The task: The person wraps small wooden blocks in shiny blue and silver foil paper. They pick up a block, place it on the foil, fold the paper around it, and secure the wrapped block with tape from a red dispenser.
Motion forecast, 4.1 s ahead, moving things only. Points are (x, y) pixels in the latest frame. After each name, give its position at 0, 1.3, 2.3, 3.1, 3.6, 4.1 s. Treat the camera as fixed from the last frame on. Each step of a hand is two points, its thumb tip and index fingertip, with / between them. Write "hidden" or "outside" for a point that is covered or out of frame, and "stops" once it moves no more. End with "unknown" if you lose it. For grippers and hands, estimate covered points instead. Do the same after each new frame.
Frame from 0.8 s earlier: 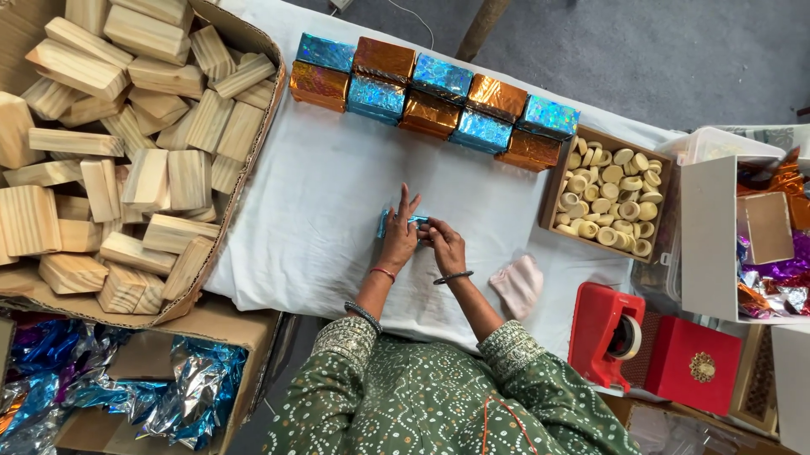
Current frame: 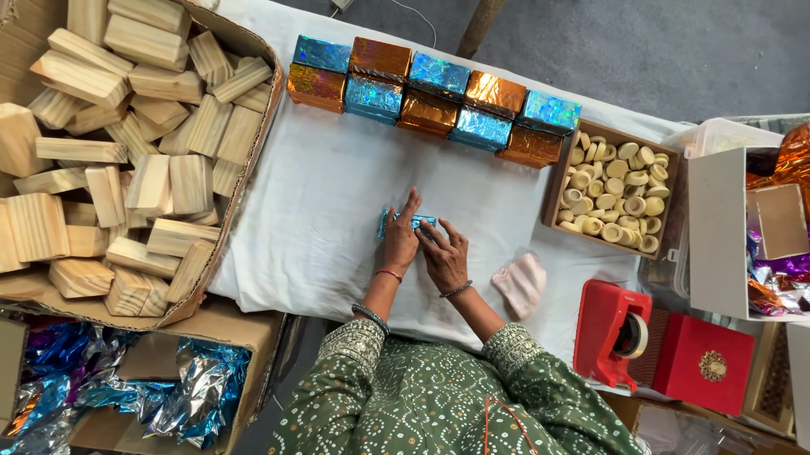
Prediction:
left hand: (414, 223)/(415, 188) (411, 233)/(397, 195) (404, 229)/(412, 206) (405, 229)/(411, 206) (405, 232)/(412, 209) (404, 241)/(413, 215)
right hand: (422, 245)/(416, 228) (412, 218)/(415, 214) (423, 243)/(423, 233) (419, 236)/(419, 233) stops

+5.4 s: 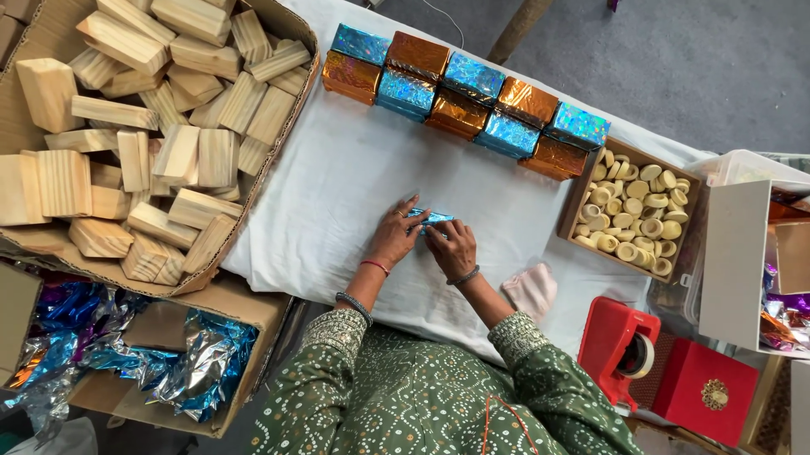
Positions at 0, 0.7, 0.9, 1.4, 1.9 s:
right hand: (427, 237)/(428, 226) (427, 239)/(427, 230) (434, 244)/(431, 231) (442, 241)/(441, 233) (443, 241)/(443, 236)

